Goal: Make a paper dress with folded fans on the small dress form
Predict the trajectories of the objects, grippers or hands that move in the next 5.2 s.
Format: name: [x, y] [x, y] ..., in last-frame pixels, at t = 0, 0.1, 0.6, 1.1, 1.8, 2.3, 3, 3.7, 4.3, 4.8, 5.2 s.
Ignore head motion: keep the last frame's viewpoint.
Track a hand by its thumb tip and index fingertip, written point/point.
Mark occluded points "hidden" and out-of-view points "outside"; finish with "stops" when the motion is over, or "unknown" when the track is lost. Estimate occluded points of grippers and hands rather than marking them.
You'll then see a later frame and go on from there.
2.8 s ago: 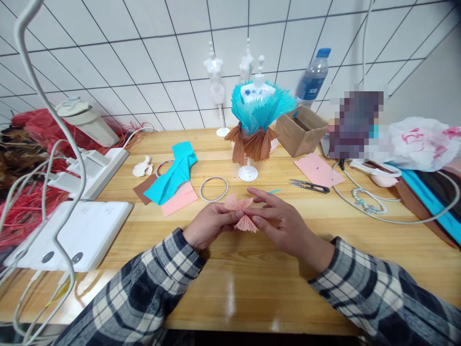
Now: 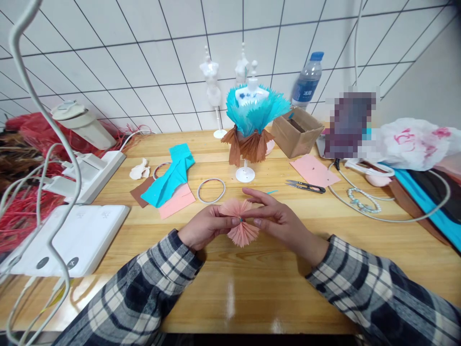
pink pleated paper fan: [241, 221] [241, 222] [242, 223] [247, 218] [242, 221] [240, 224] [250, 210] [251, 214] [244, 210] [252, 237] [247, 216]
left hand: [241, 222]/[248, 213] [242, 224]/[249, 215] [242, 225]/[251, 220] [242, 216]/[241, 196] [249, 226]/[252, 218] [246, 227]/[249, 212] [235, 216]/[237, 196] [250, 219]/[249, 216] [246, 208]/[243, 213] [250, 225]/[250, 230] [252, 218]/[248, 216]
right hand: [253, 219]/[241, 212] [256, 214]/[244, 206] [251, 218]/[245, 218] [256, 214]/[247, 213] [254, 218]/[246, 220] [250, 226]/[242, 225] [257, 211]/[256, 209] [248, 211]/[251, 207] [246, 212]/[250, 216] [246, 217]/[250, 219] [247, 215]/[255, 215]

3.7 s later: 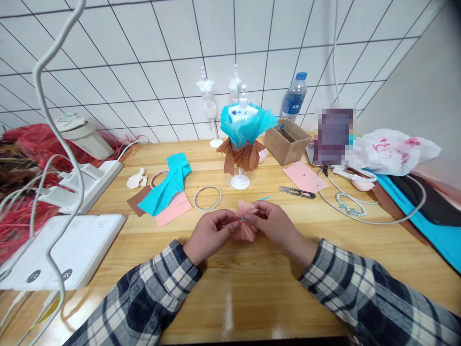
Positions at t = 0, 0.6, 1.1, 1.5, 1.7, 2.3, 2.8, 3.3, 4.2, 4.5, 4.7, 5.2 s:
pink pleated paper fan: [246, 220] [239, 217] [247, 243] [242, 222] [242, 218] [243, 216] [252, 207] [269, 160] [241, 170] [247, 162] [246, 167] [250, 163]
small dress form with turquoise and brown paper dress: [242, 142] [242, 142] [242, 142] [242, 142] [242, 142] [242, 142] [242, 142] [242, 148] [240, 160] [241, 160] [244, 161] [248, 160]
left hand: [245, 225]/[244, 223] [241, 214]/[238, 219] [246, 231]/[245, 236] [246, 224]/[243, 222] [246, 223]/[239, 204] [241, 223]/[228, 191] [232, 182]/[227, 171] [247, 192]/[251, 202] [251, 204]/[255, 219] [251, 204]/[253, 217] stops
right hand: [243, 217]/[246, 213] [241, 218]/[245, 222] [241, 223]/[245, 225] [242, 221]/[250, 221] [244, 217]/[250, 219] [239, 222]/[240, 207] [252, 206]/[256, 209] [271, 156]/[273, 158] [244, 165]/[257, 155] [249, 159]/[258, 156] [248, 165]/[252, 162] [252, 159]/[256, 159]

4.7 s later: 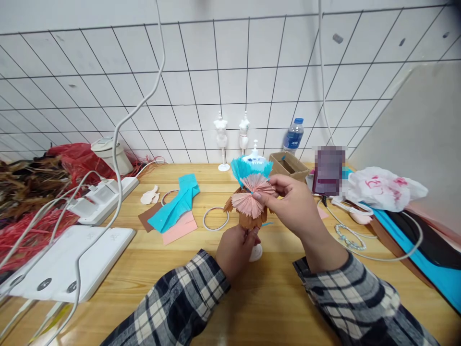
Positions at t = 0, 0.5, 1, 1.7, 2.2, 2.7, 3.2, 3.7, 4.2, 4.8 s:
pink pleated paper fan: [253, 195] [256, 192] [256, 193] [264, 187] [254, 187] [250, 182] [241, 176] [243, 185] [249, 186] [253, 186]
small dress form with turquoise and brown paper dress: [251, 190] [255, 190] [255, 190] [258, 188] [252, 188] [248, 184] [238, 181] [241, 182] [247, 183] [248, 184]
left hand: [257, 228]/[257, 243] [257, 231]/[257, 243] [256, 232]/[256, 243] [257, 231]/[255, 243] [256, 230]/[259, 238] [254, 227]/[256, 236] [250, 224]/[253, 229] [250, 224]/[253, 232] [250, 227]/[252, 235] [253, 226]/[253, 236]
right hand: [254, 194]/[258, 191] [257, 189]/[261, 189] [257, 189]/[261, 189] [263, 187]/[283, 186] [258, 192]/[252, 189] [248, 201]/[242, 196] [231, 225]/[228, 191] [257, 195]/[249, 189] [256, 202]/[251, 196] [257, 199]/[253, 194]

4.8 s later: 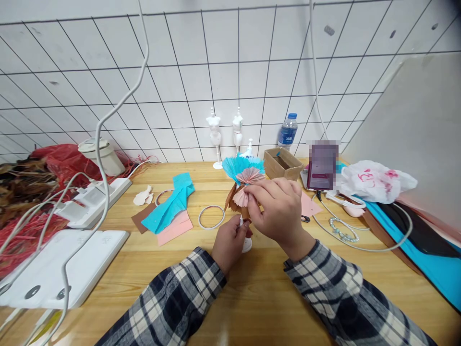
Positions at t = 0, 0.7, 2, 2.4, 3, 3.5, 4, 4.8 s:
pink pleated paper fan: [246, 184] [248, 184] [251, 190] [259, 191] [252, 192] [240, 206] [237, 207] [246, 208]
small dress form with turquoise and brown paper dress: [241, 182] [242, 182] [242, 183] [245, 186] [245, 185] [235, 193] [232, 192] [230, 192]
left hand: [248, 224]/[249, 233] [248, 224]/[249, 235] [251, 223]/[253, 228] [241, 218]/[242, 227] [243, 220]/[242, 219] [240, 210]/[237, 196] [230, 211]/[228, 200] [232, 210]/[230, 196]
right hand: [251, 196]/[246, 191] [256, 190]/[255, 186] [254, 188]/[251, 189] [261, 187]/[260, 190] [253, 194]/[257, 195] [240, 207]/[241, 215] [237, 207]/[247, 218] [249, 205]/[262, 215]

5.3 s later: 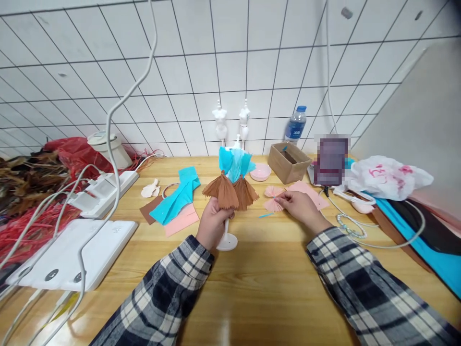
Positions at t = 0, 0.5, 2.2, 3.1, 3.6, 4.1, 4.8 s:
small dress form with turquoise and brown paper dress: [233, 180] [270, 192] [256, 187] [267, 190] [252, 179] [248, 167] [251, 161]
black thread snips: hidden hidden [308, 207] [308, 207] [308, 207] [308, 207] [294, 204]
left hand: [238, 206]/[229, 202] [249, 233]/[255, 209] [244, 215]/[240, 195] [244, 213]/[238, 207] [243, 199]/[236, 188] [216, 220]/[217, 213] [179, 199]/[170, 193]
right hand: [277, 197]/[280, 202] [267, 214]/[263, 194] [273, 205]/[271, 198] [267, 206]/[267, 211] [239, 217]/[238, 213] [246, 191]/[248, 193] [294, 200]/[290, 197]

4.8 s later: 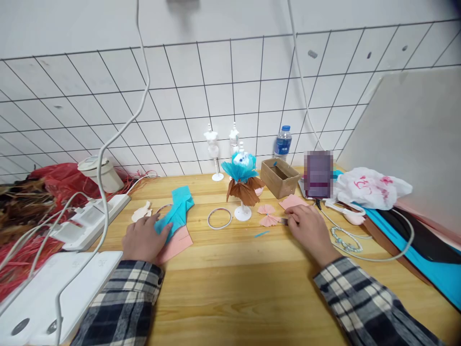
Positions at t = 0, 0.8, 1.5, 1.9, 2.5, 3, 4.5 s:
black thread snips: [287, 221] [299, 206] [255, 249] [269, 256] [301, 254] [290, 222] [267, 252]
turquoise paper sheet: [171, 219] [165, 204] [241, 270] [252, 272] [258, 255] [249, 246] [239, 250]
turquoise paper sheet: [181, 197] [183, 208] [194, 213] [199, 216] [205, 222] stops
left hand: [172, 222]/[163, 216] [159, 220]/[160, 213] [225, 253]/[237, 252] [232, 276]/[247, 247] [233, 270]/[230, 266] [226, 260]/[216, 263] unknown
right hand: [288, 216]/[284, 213] [293, 209]/[294, 207] [243, 261]/[240, 243] [261, 269]/[245, 254] [295, 261]/[267, 245] [289, 222]/[277, 212] [250, 258]/[250, 245]

